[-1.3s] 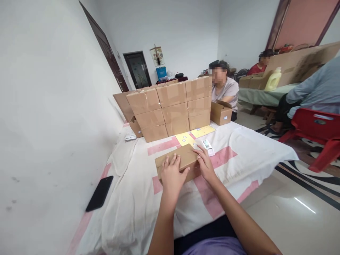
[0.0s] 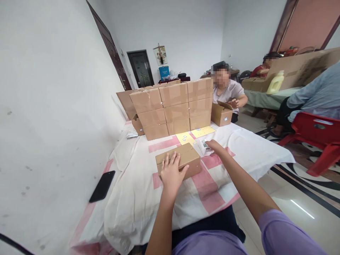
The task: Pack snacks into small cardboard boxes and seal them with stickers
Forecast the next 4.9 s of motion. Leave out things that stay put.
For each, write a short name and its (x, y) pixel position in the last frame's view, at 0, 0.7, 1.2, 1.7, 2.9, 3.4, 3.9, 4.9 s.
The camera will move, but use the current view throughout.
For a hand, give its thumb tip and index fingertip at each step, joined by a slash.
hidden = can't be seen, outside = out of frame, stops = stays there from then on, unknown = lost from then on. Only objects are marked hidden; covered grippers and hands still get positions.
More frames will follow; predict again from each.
white tape dispenser: (205, 147) (201, 149) (202, 147) (202, 147) (204, 144) (201, 143) (198, 143) (200, 147)

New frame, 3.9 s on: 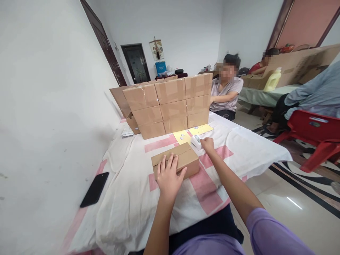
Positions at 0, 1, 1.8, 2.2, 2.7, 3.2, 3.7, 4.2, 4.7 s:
white tape dispenser: (196, 142) (199, 147) (200, 148) (200, 146) (199, 141) (198, 142) (200, 140) stops

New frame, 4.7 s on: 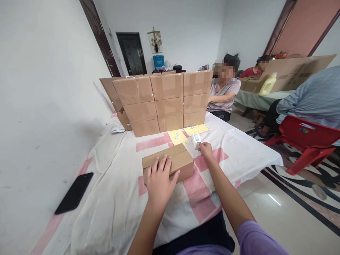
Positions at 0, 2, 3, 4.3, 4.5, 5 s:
left hand: (176, 169)/(171, 158) (200, 144)/(199, 141) (200, 144)/(200, 141) (200, 144)/(199, 142) (200, 144)/(199, 142) (206, 139)/(205, 136)
right hand: (198, 144)/(201, 147) (204, 150)/(204, 155) (202, 151)/(204, 156) (202, 151)/(203, 156) (202, 155)/(204, 158) (203, 152)/(206, 156)

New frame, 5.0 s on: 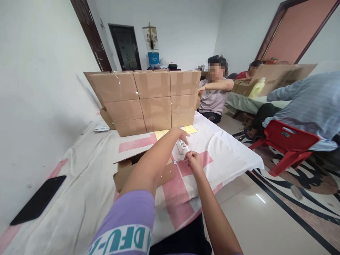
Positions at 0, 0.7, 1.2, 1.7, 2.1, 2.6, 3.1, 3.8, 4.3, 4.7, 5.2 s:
small brown cardboard box: (142, 174) (146, 175) (153, 177) (157, 180) (156, 177) (154, 176) (153, 176) (151, 176) (152, 175) (152, 175) (155, 177)
strip of clear tape: (187, 153) (153, 164) (144, 166) (142, 165) (138, 166) (137, 167) (137, 169) (136, 169) (141, 171) (141, 170) (146, 173)
left hand: (190, 141)/(189, 138) (132, 177)/(136, 160) (143, 180)/(147, 175) (150, 185)/(151, 180) (152, 186)/(149, 181) (149, 185)/(148, 182) (148, 185)/(146, 185) (146, 189)/(146, 186) (146, 189)/(145, 190) (146, 189)/(147, 187) (146, 193)/(147, 192)
right hand: (186, 154)/(189, 158) (155, 165)/(165, 173) (148, 166)/(156, 166) (148, 166)/(153, 164) (142, 168)/(148, 166) (144, 168)/(147, 165) (142, 169)/(145, 166) (141, 167)/(144, 164) (157, 167)/(160, 166) (153, 174)/(141, 173) (166, 182)/(152, 178)

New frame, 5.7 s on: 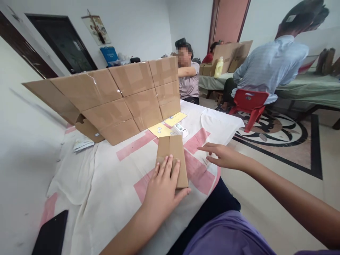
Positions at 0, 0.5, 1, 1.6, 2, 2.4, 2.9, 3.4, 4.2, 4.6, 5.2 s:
small brown cardboard box: (172, 162) (160, 168) (144, 173) (146, 174) (152, 175) stops
small blue-edged white sticker: hidden hidden (180, 145) (181, 143) (167, 161) (168, 163) stops
left hand: (187, 186)/(180, 161) (156, 179)/(157, 165) (143, 179)/(142, 155) (145, 175)/(143, 154) (145, 189)/(148, 162) (146, 189)/(148, 162) unknown
right hand: (208, 157)/(196, 149) (180, 164)/(175, 145) (182, 146)/(177, 147) (183, 145)/(178, 144) (174, 161)/(167, 159) (173, 165)/(169, 164) (169, 164)/(162, 157) (170, 165)/(163, 163) (169, 167)/(167, 167) unknown

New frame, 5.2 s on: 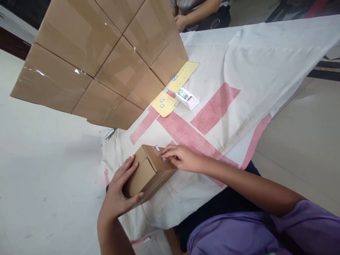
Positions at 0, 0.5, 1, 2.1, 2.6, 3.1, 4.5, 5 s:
small blue-edged white sticker: (157, 148) (157, 148) (156, 148) hidden (158, 147) (160, 134) (167, 108) (167, 108)
right hand: (173, 158)/(161, 162) (173, 157)/(159, 159) (173, 159)/(162, 164) (172, 157)/(160, 161) (163, 148)/(156, 144) (161, 130)/(162, 132) unknown

